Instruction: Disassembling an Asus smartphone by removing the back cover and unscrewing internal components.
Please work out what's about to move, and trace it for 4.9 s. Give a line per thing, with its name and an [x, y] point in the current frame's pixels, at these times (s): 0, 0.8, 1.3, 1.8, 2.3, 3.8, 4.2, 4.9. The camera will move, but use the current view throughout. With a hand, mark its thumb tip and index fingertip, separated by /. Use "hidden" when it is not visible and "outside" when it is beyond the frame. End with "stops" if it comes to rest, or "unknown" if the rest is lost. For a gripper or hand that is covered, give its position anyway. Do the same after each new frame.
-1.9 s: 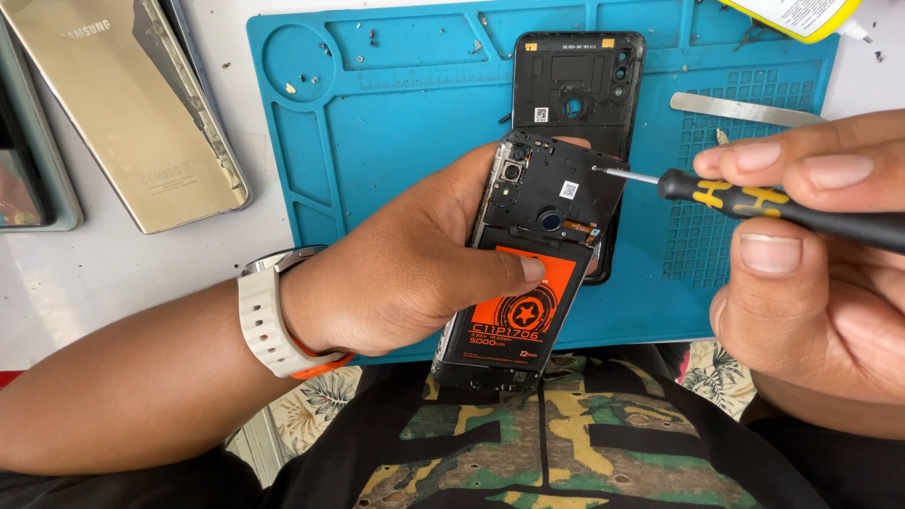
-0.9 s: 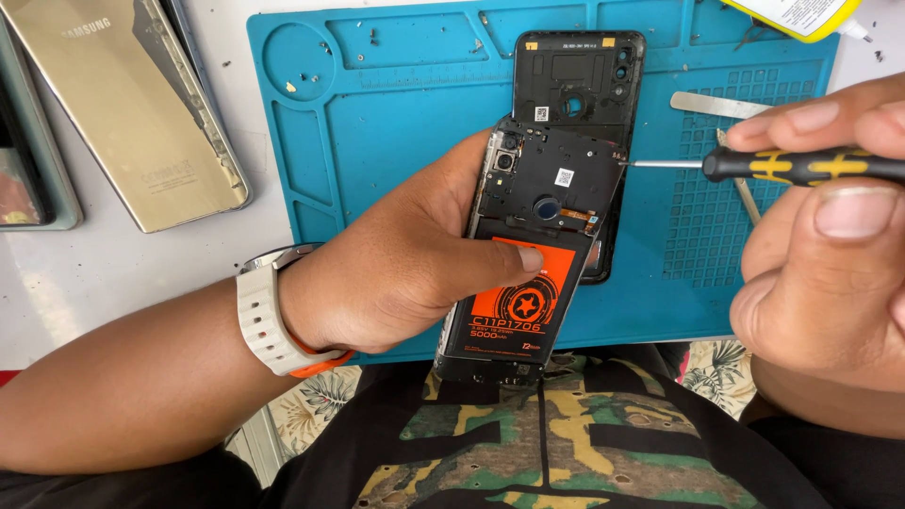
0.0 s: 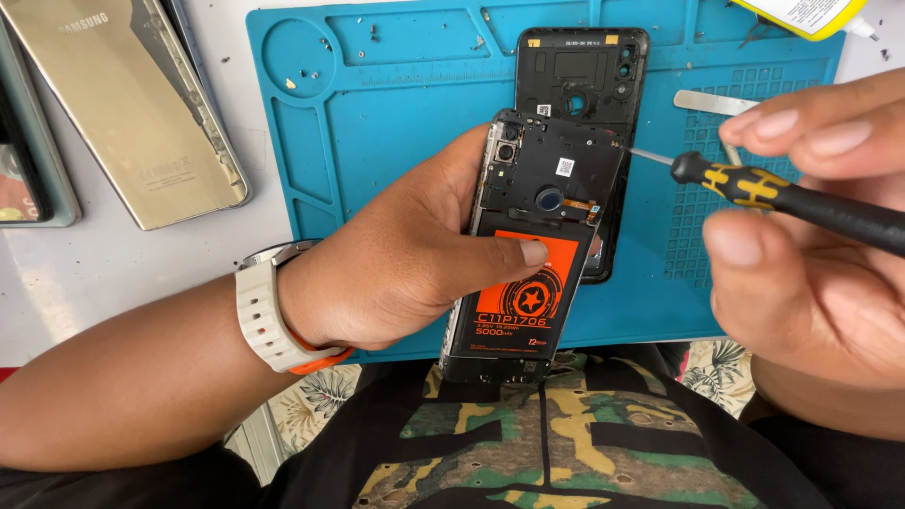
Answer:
opened smartphone with orange battery: [532, 249] [522, 217] [522, 218] [523, 275] [520, 297] [521, 308] [528, 308] [528, 307]
black and yellow screwdriver: [792, 198] [697, 147] [625, 214] [778, 294] [702, 309] [688, 314] [696, 309] [710, 321]
black plastic motherboard cover: [554, 165] [529, 127] [529, 128] [552, 199] [555, 234] [547, 237] [551, 237] [562, 241]
round fingerprint sensor with flex cable: [550, 199] [530, 162] hidden hidden hidden hidden hidden hidden
left hand: [550, 252]/[579, 164] [542, 223]/[552, 122] [536, 193]/[551, 130] [557, 242]/[581, 195] [555, 280]/[557, 261] [557, 285]/[552, 253] [560, 283]/[562, 252] [559, 288]/[568, 253]
right hand: [751, 210]/[813, 146] [631, 174]/[710, 29] [611, 199]/[612, 136] [750, 308]/[737, 245] [669, 342]/[623, 254] [661, 316]/[595, 279] [662, 310]/[666, 303] [642, 342]/[667, 235]

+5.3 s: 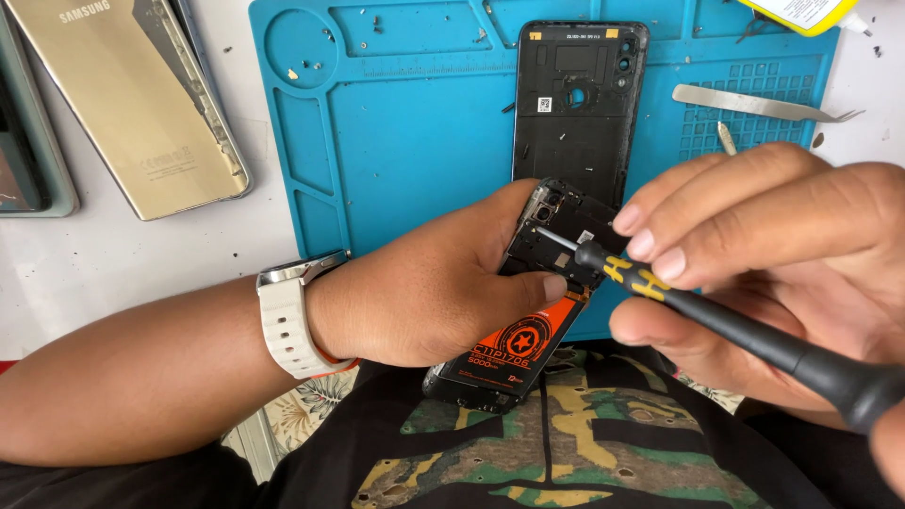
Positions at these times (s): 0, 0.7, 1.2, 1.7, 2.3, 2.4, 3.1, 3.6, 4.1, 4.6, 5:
opened smartphone with orange battery: [532, 297] [531, 294] [524, 263] [537, 240] [533, 244] [533, 246] [537, 255] stops
black and yellow screwdriver: [714, 314] [717, 289] [829, 150] [682, 188] [636, 241] [633, 243] [565, 259] [556, 266] stops
black plastic motherboard cover: [566, 232] [565, 225] [559, 191] [557, 167] [551, 167] [551, 169] [536, 174] [527, 182] [529, 179] stops
left hand: [567, 282]/[575, 251] [568, 273]/[592, 221] [559, 243]/[582, 197] [555, 222]/[578, 144] [551, 235]/[576, 141] [544, 239]/[575, 146] [538, 262]/[580, 151] [540, 262]/[579, 158] [535, 260]/[575, 158] [520, 217]/[551, 194] [523, 219]/[566, 179]
right hand: [634, 327]/[660, 254] [636, 286]/[667, 233] [780, 183]/[747, 128] [582, 198]/[609, 116] [619, 196]/[597, 120] [653, 192]/[597, 127] [600, 196]/[557, 159] [605, 206]/[554, 163] [603, 213]/[549, 169] [604, 197]/[555, 158] [603, 196]/[553, 162]

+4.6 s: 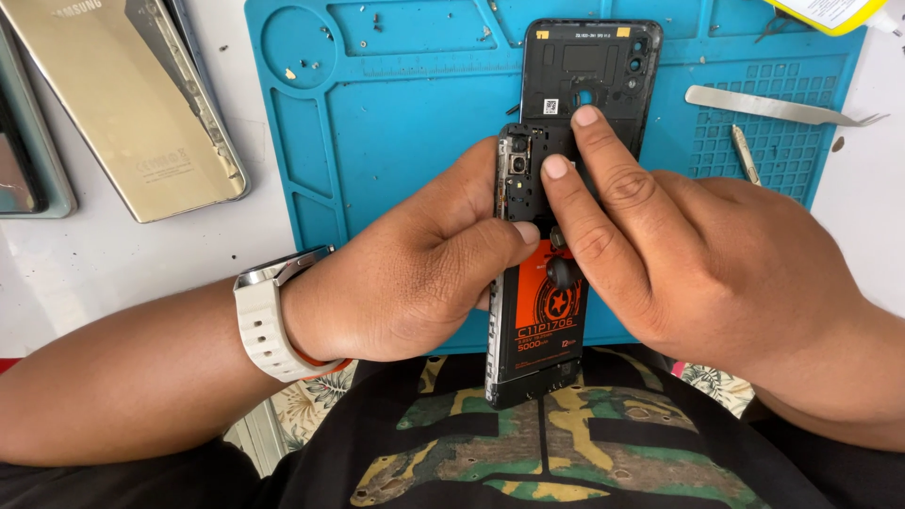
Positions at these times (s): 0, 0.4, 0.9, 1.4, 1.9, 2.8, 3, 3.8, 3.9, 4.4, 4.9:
opened smartphone with orange battery: [542, 263] [542, 262] [540, 265] [567, 267] [571, 271] [553, 273] [535, 279] [527, 321] [527, 325] [524, 329] [519, 291]
black and yellow screwdriver: [566, 271] [565, 276] [567, 284] [602, 282] [602, 287] [636, 226] [664, 225] [621, 238] [601, 227] [591, 207] [841, 195]
black plastic motherboard cover: [537, 180] [538, 181] [541, 180] [565, 173] [565, 178] [571, 171] [605, 180] [581, 261] [575, 266] [571, 261] [586, 224]
round fingerprint sensor with flex cable: [557, 238] [556, 239] [571, 237] [586, 235] [585, 232] [582, 227] [574, 235] hidden hidden hidden [576, 245]
left hand: [528, 227]/[560, 203] [530, 228]/[576, 188] [523, 234]/[542, 96] [510, 191]/[580, 102] [526, 184]/[583, 115] [542, 209]/[579, 169] [532, 216]/[588, 200] [539, 361]/[612, 283] [545, 364]/[614, 286] [541, 350]/[597, 287] [543, 304]/[605, 224]
right hand: [614, 203]/[564, 163] [613, 203]/[562, 167] [608, 217]/[569, 175] [626, 210]/[598, 166] [634, 211]/[595, 171] [648, 221]/[610, 149] [616, 249]/[636, 135] [616, 218]/[603, 209] [608, 228]/[607, 209] [588, 214]/[601, 194] [887, 229]/[822, 157]

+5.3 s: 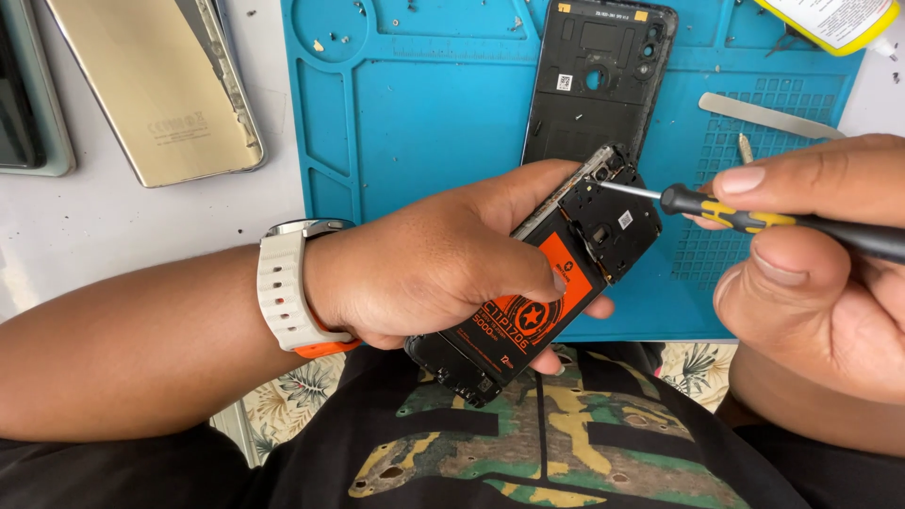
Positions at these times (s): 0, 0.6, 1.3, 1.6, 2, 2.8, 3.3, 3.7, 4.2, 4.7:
opened smartphone with orange battery: [537, 277] [539, 276] [540, 278] [538, 275] [537, 269] [530, 302] [550, 235] [556, 221] stops
black and yellow screwdriver: [785, 223] [785, 223] [807, 205] [793, 195] [820, 147] [672, 148] [726, 218] [722, 236] [679, 237] [704, 225]
black plastic motherboard cover: [612, 215] [613, 216] [614, 218] [613, 216] [608, 207] [606, 254] [612, 154] [615, 144] stops
round fingerprint sensor with flex cable: [585, 238] [585, 236] [582, 237] [581, 235] [576, 228] [583, 213] [587, 202] [584, 203] [620, 172] [584, 196]
left hand: [565, 290]/[630, 212] [564, 296]/[633, 209] [564, 299]/[633, 209] [561, 296]/[634, 202] [558, 290]/[624, 207] [549, 319]/[618, 266] [563, 245]/[606, 154] [560, 241]/[604, 125] stops
right hand: [780, 235]/[746, 178] [771, 243]/[745, 172] [825, 219]/[854, 149] [838, 217]/[843, 163] [842, 174]/[803, 136] [633, 146]/[632, 140] [620, 216]/[684, 65] [635, 196]/[669, 88] [616, 196]/[664, 86] [617, 190]/[666, 87]

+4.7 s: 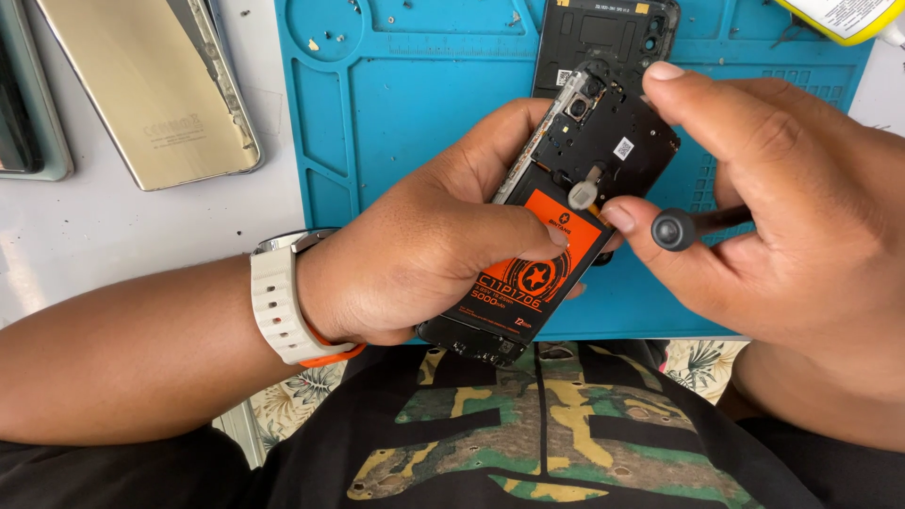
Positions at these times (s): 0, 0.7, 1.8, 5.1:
opened smartphone with orange battery: [552, 219] [548, 227] [529, 250] [450, 186]
black and yellow screwdriver: [707, 222] [715, 256] [712, 298] hidden
black plastic motherboard cover: [608, 140] [608, 146] [582, 166] hidden
round fingerprint sensor with flex cable: [583, 194] hidden [553, 226] [448, 136]
left hand: [555, 244]/[602, 127] [581, 206]/[604, 139] [560, 191]/[584, 157] outside/[500, 67]
right hand: [617, 186]/[667, 80] [633, 232]/[677, 117] [661, 228]/[628, 152] unknown

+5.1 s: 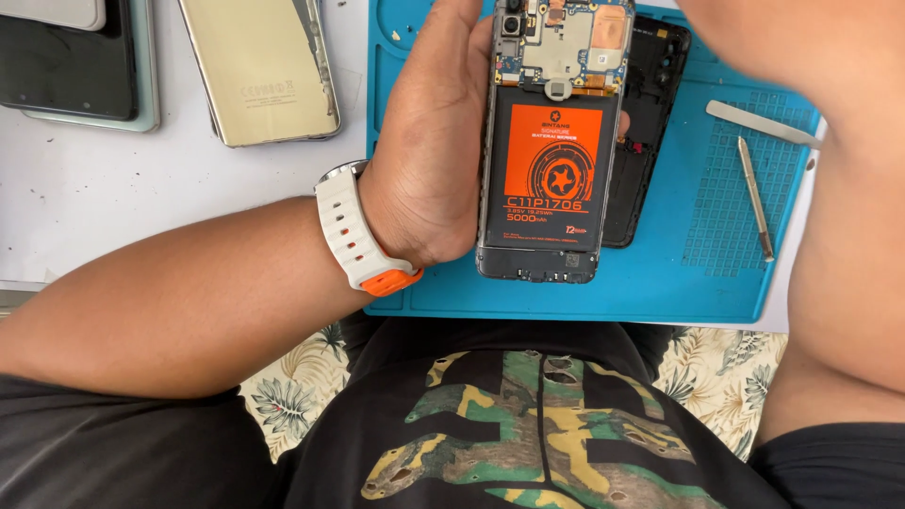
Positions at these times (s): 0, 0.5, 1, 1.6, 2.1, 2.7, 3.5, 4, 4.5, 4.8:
opened smartphone with orange battery: [552, 130] [594, 153] [607, 157] [606, 156] [601, 153] [607, 135] [619, 151] [621, 173] stops
black and yellow screwdriver: hidden [767, 105] [764, 152] [729, 152] [712, 146] [689, 151] [730, 140] stops
round fingerprint sensor with flex cable: [557, 89] [602, 122] [616, 140] [619, 137] [606, 153] [630, 134] hidden hidden hidden hidden
curved metal tweezers: [771, 126] hidden hidden hidden hidden hidden hidden [760, 134] [857, 111] [795, 89]
left hand: outside/[607, 37] outside/[674, 64] [542, 15]/[670, 82] [554, 23]/[680, 79] [552, 21]/[675, 75] [550, 8]/[664, 57] outside/[672, 60] [573, 19]/[674, 83] [566, 27]/[671, 81] [566, 34]/[680, 96]

